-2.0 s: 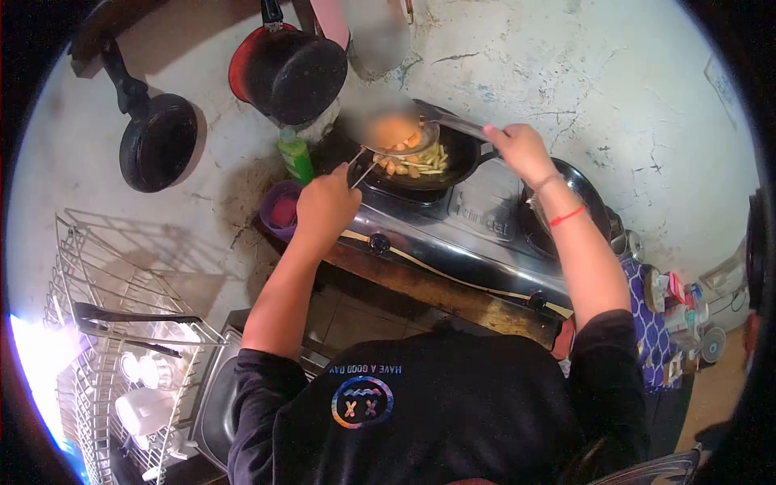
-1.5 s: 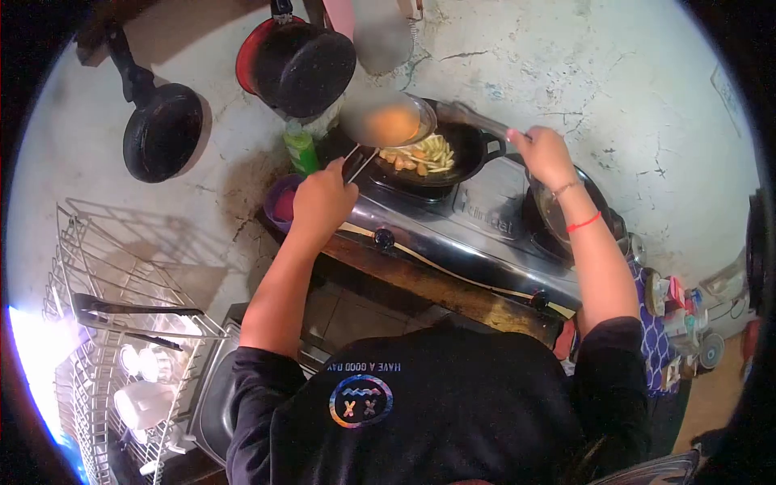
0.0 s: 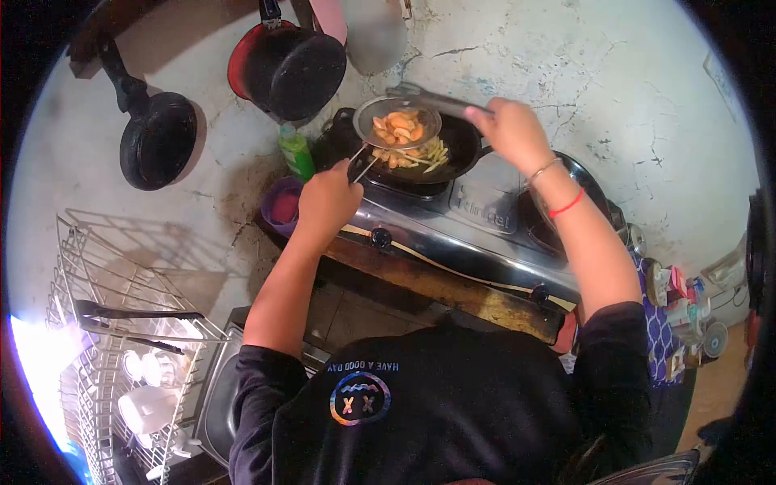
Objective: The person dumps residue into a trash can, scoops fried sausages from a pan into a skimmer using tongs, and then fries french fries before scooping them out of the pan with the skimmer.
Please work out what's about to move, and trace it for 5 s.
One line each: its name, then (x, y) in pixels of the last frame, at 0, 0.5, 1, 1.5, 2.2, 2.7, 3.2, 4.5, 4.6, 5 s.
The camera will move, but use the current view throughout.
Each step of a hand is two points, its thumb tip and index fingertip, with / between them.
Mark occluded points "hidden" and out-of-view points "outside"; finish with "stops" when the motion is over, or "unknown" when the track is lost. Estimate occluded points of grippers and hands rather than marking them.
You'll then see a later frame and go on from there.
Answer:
metal mesh skimmer: (394, 129) (373, 112) (370, 123) (404, 127) (379, 114) (375, 114) (395, 124) (382, 108) (380, 108) (378, 115)
slotted steel tongs: (446, 103) (441, 145) (466, 114) (449, 101) (441, 156) (446, 155) (456, 112) (421, 159) (425, 165) (458, 158)
fried sausage pieces: (398, 127) (376, 114) (373, 123) (406, 127) (383, 114) (379, 115) (397, 124) (385, 109) (384, 108) (382, 115)
left hand: (349, 187)/(344, 174) (328, 179)/(322, 162) (329, 187)/(323, 171) (357, 190)/(352, 168) (333, 178)/(326, 159) (331, 179)/(326, 164) (351, 184)/(345, 173) (336, 171)/(330, 150) (335, 173)/(329, 152) (338, 174)/(330, 163)
right hand: (476, 111)/(499, 125) (465, 148)/(486, 156) (494, 118)/(512, 132) (478, 106)/(500, 121) (466, 159)/(486, 169) (476, 153)/(495, 167) (492, 112)/(511, 131) (447, 160)/(468, 180) (448, 165)/(469, 184) (491, 163)/(501, 186)

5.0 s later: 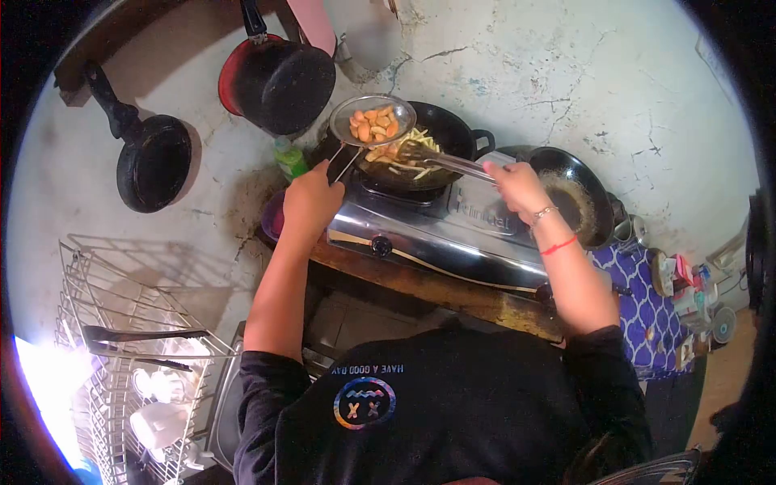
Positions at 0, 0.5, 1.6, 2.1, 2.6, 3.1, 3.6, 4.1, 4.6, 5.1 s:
metal mesh skimmer: (370, 125) (386, 132) (370, 118) (384, 129) (368, 129) (358, 122) (359, 123) (363, 119) stops
slotted steel tongs: (452, 162) (465, 123) (435, 158) (459, 102) (479, 93) (430, 136) (449, 138) (430, 141) (429, 149) (457, 132)
fried sausage pieces: (373, 125) (390, 133) (374, 118) (387, 129) (374, 128) (365, 122) (366, 122) (370, 117) stops
left hand: (333, 187)/(325, 176) (349, 193)/(343, 187) (328, 184)/(325, 169) (343, 192)/(335, 173) (326, 196)/(322, 180) (315, 196)/(307, 175) (317, 194)/(310, 174) (319, 189)/(311, 167) stops
right hand: (486, 166)/(498, 188) (500, 126)/(510, 151) (463, 154)/(483, 159) (491, 101)/(511, 125) (509, 100)/(529, 117) (450, 128)/(452, 126) (480, 128)/(481, 128) (458, 142)/(470, 142) (451, 152)/(468, 153) (492, 131)/(508, 142)

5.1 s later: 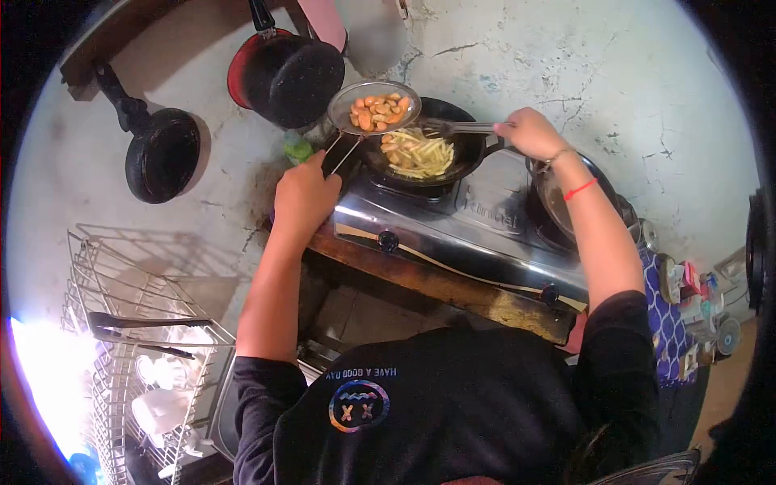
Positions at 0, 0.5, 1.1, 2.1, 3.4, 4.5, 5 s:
metal mesh skimmer: (372, 112) (402, 128) (376, 122) (369, 116) (384, 132) (375, 106) (383, 126)
slotted steel tongs: (464, 127) (445, 103) (480, 110) (467, 133) (476, 98) (424, 148) (464, 106)
fried sausage pieces: (378, 112) (408, 127) (382, 121) (375, 114) (389, 130) (382, 104) (389, 124)
left hand: (327, 181)/(321, 161) (357, 193)/(351, 173) (335, 185)/(331, 176) (330, 180)/(327, 170) (340, 196)/(337, 184) (330, 164)/(328, 155) (345, 184)/(340, 174)
right hand: (500, 128)/(517, 139) (474, 107)/(494, 116) (511, 114)/(531, 126) (504, 135)/(522, 153) (510, 102)/(527, 121) (453, 149)/(470, 158) (502, 117)/(516, 137)

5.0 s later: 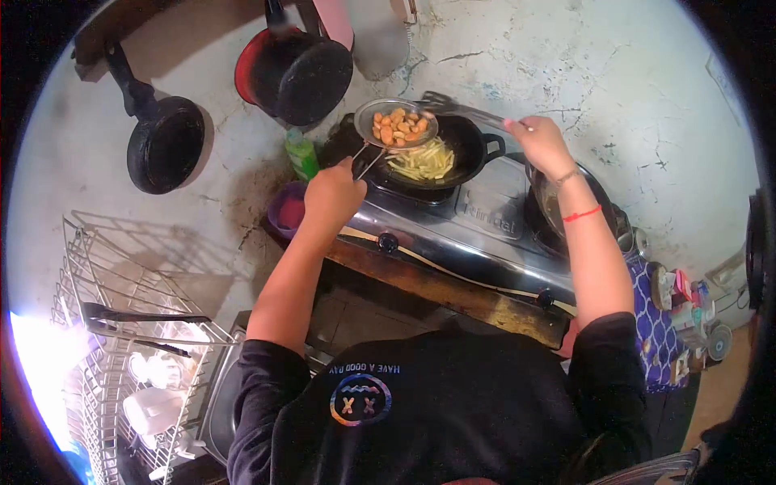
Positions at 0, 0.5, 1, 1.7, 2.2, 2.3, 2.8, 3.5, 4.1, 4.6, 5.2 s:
metal mesh skimmer: (393, 127) (399, 123) (390, 106) (387, 109) (406, 126) (407, 122) (397, 112) (391, 104) (389, 110) (424, 137) (428, 140)
slotted steel tongs: (473, 113) (462, 87) (449, 134) (464, 123) (454, 106) (474, 89) (499, 115) (413, 148) (488, 142) (476, 123) (468, 118)
fried sausage pieces: (399, 126) (404, 122) (396, 105) (392, 108) (412, 128) (411, 120) (403, 110) (398, 102) (394, 109) (428, 139) (433, 139)
left hand: (353, 184)/(347, 174) (355, 182)/(351, 172) (342, 169)/(338, 159) (339, 174)/(334, 162) (362, 189)/(355, 169) (360, 181)/(355, 160) (347, 169)/(344, 155) (343, 161)/(341, 154) (345, 168)/(341, 157) (377, 201)/(373, 180) (380, 204)/(374, 183)
right hand: (509, 124)/(521, 145) (498, 97)/(512, 115) (477, 139)/(486, 138) (494, 126)/(506, 135) (482, 106)/(499, 119) (502, 93)/(520, 104) (525, 120)/(541, 138) (436, 152)/(456, 163) (521, 148)/(531, 170) (506, 129)/(523, 151) (507, 128)/(520, 145)

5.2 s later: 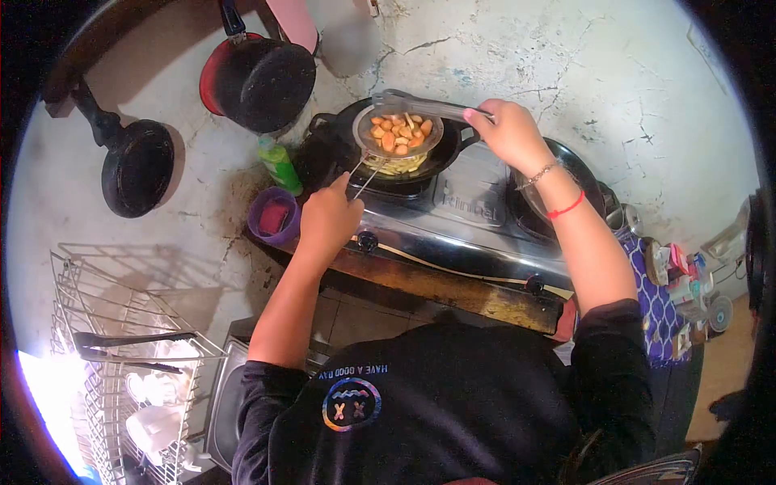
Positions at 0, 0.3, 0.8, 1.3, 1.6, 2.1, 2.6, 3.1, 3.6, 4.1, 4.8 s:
metal mesh skimmer: (395, 133) (394, 132) (397, 137) (368, 131) (356, 103) (351, 94) (354, 94) (378, 136) (379, 132) (377, 132) (382, 137)
slotted steel tongs: (434, 107) (455, 108) (441, 118) (454, 139) (435, 121) (401, 122) (404, 110) (449, 98) (466, 111) (448, 158) (422, 178)
fried sausage pieces: (400, 132) (399, 131) (402, 135) (374, 130) (362, 101) (359, 92) (359, 93) (384, 136) stops
left hand: (351, 204)/(344, 183) (352, 206)/(343, 183) (355, 209)/(347, 188) (321, 201)/(316, 185) (304, 171)/(304, 160) (295, 162)/(297, 151) (296, 166)/(296, 153) (334, 210)/(326, 187) (347, 209)/(336, 190) (347, 213)/(333, 195) (349, 218)/(330, 212)
right hand: (476, 113)/(492, 129) (488, 112)/(505, 128) (466, 117)/(485, 129) (481, 134)/(500, 148) (464, 128)/(476, 132) (425, 125)/(430, 119) (426, 111)/(438, 111) (493, 105)/(497, 109) (508, 138)/(503, 154) (480, 183)/(473, 192) (455, 194)/(453, 208)

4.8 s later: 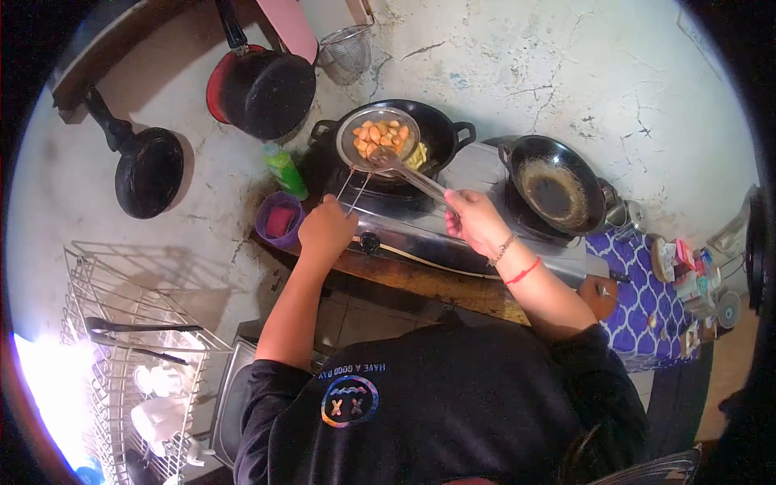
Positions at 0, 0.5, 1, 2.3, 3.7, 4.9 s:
metal mesh skimmer: (377, 141) (386, 129) (363, 119) (408, 130) (685, 258) (672, 229)
slotted steel tongs: (416, 178) (427, 168) (458, 163) (641, 233) (709, 335) (700, 307)
fried sausage pieces: (380, 137) (391, 125) (367, 117) (421, 132) (689, 264) (690, 279)
left hand: (347, 218)/(330, 213) (352, 195)/(337, 192) (335, 187)/(323, 179) (379, 203)/(372, 193) (677, 265)/(675, 258) (657, 273)/(654, 254)
right hand: (448, 192)/(447, 206) (456, 185)/(452, 198) (482, 182)/(475, 195) (644, 266)/(637, 264) (702, 358)/(702, 355) (698, 335)/(697, 331)

